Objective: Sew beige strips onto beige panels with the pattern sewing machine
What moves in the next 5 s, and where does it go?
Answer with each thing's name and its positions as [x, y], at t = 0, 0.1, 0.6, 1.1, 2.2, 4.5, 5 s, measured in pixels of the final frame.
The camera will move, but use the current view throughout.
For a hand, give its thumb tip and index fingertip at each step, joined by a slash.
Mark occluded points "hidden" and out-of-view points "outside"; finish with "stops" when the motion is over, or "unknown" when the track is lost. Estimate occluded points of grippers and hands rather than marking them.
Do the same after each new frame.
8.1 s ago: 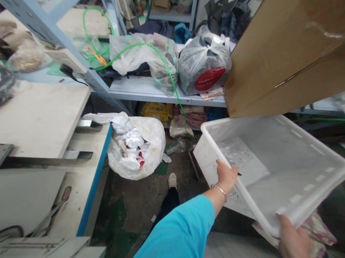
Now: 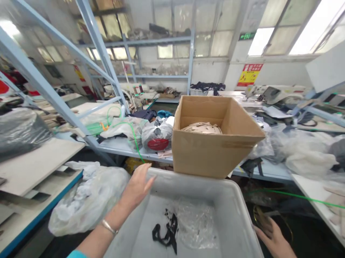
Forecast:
white plastic bin: [183, 219] [183, 219] [183, 219] [183, 219] [183, 219] [183, 218] [181, 207]
cardboard box of beige strips: [210, 138] [210, 138] [203, 142] [205, 135] [189, 183] [198, 205] [198, 205]
left hand: [153, 178]/[151, 167] [192, 151]/[191, 137] [213, 128]/[198, 130] [212, 97]/[197, 103] [150, 157]/[150, 167] [127, 211]/[128, 210] [133, 193]/[132, 193]
right hand: [255, 225]/[264, 218] [267, 201]/[271, 196] [247, 175]/[242, 179] [229, 168]/[221, 166] [260, 183]/[249, 181] [252, 241]/[255, 248] [245, 235]/[249, 245]

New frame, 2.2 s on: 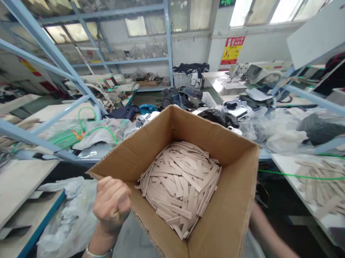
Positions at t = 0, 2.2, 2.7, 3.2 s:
white plastic bin: [135, 242] [179, 215] [177, 206] [171, 197]
cardboard box of beige strips: [181, 186] [191, 206] stops
left hand: [122, 194]/[126, 203] [123, 224]/[124, 221] [126, 204]/[126, 202] unknown
right hand: [246, 183]/[236, 178] [240, 221]/[243, 224] [234, 217]/[238, 223] outside/[263, 256]

